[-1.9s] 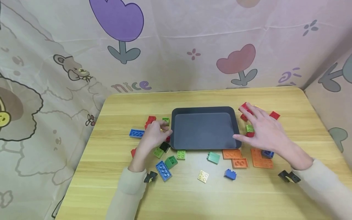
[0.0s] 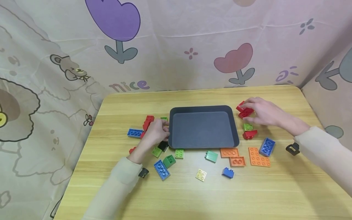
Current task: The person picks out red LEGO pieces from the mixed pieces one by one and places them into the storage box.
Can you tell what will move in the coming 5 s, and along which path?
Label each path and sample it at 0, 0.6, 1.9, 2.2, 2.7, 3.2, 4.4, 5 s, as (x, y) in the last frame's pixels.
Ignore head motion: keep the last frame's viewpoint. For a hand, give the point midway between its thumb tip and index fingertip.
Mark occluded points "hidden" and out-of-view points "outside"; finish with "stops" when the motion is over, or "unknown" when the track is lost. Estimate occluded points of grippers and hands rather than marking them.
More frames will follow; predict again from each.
red rectangular LEGO brick: (246, 112) (246, 112) (247, 113) (247, 113) (247, 111) (245, 106) (215, 108) (198, 114)
right hand: (241, 114) (241, 115) (241, 117) (242, 117) (242, 115) (240, 110) (209, 111) (193, 117)

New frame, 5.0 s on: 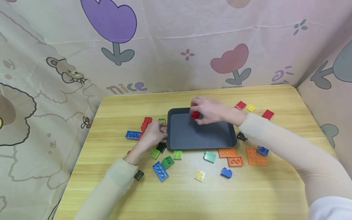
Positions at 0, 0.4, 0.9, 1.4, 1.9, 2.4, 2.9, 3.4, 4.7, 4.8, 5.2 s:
red rectangular LEGO brick: (195, 115) (190, 118) (185, 122) (181, 124) (180, 124) (180, 123) (180, 120) stops
right hand: (191, 118) (186, 121) (181, 125) (177, 127) (176, 127) (175, 126) (177, 118) (187, 109) (228, 97) (229, 98) (232, 106)

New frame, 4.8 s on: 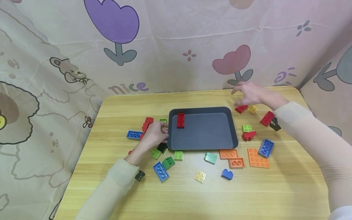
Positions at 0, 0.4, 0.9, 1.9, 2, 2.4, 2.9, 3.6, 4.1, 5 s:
small red curved LEGO brick: (241, 108) (241, 108) (240, 107) (239, 107) (239, 107) (239, 106) (239, 104) (235, 99) (231, 97) (212, 107)
right hand: (231, 99) (234, 107) (235, 109) (236, 111) (236, 111) (236, 111) (236, 109) (232, 102) (227, 101) (206, 111)

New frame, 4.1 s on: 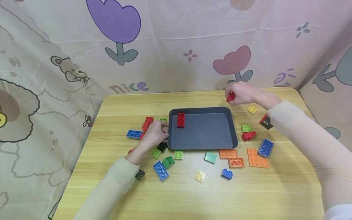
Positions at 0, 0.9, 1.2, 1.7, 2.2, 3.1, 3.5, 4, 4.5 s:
small red curved LEGO brick: (231, 97) (212, 107) (206, 111) (198, 117) (194, 120) stops
right hand: (227, 101) (207, 111) (201, 116) (193, 121) (189, 123) (186, 124) (185, 123) (193, 115) (210, 107)

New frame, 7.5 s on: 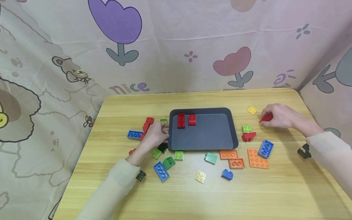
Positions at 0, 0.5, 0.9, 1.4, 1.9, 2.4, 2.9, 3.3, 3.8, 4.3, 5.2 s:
flat red rectangular LEGO piece: (267, 117) (264, 114) (260, 110) (249, 107) (235, 107) (225, 110) (214, 114) (209, 119) (205, 121) stops
right hand: (260, 122) (258, 119) (254, 114) (243, 111) (230, 112) (219, 114) (208, 118) (203, 122) (199, 125) stops

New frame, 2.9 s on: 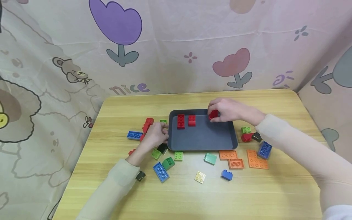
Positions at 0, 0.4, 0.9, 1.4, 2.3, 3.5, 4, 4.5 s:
flat red rectangular LEGO piece: (213, 115) (208, 119) (204, 122) stops
right hand: (207, 119) (202, 123) (199, 126) (197, 127) (197, 127) (212, 117) (225, 119) (236, 130)

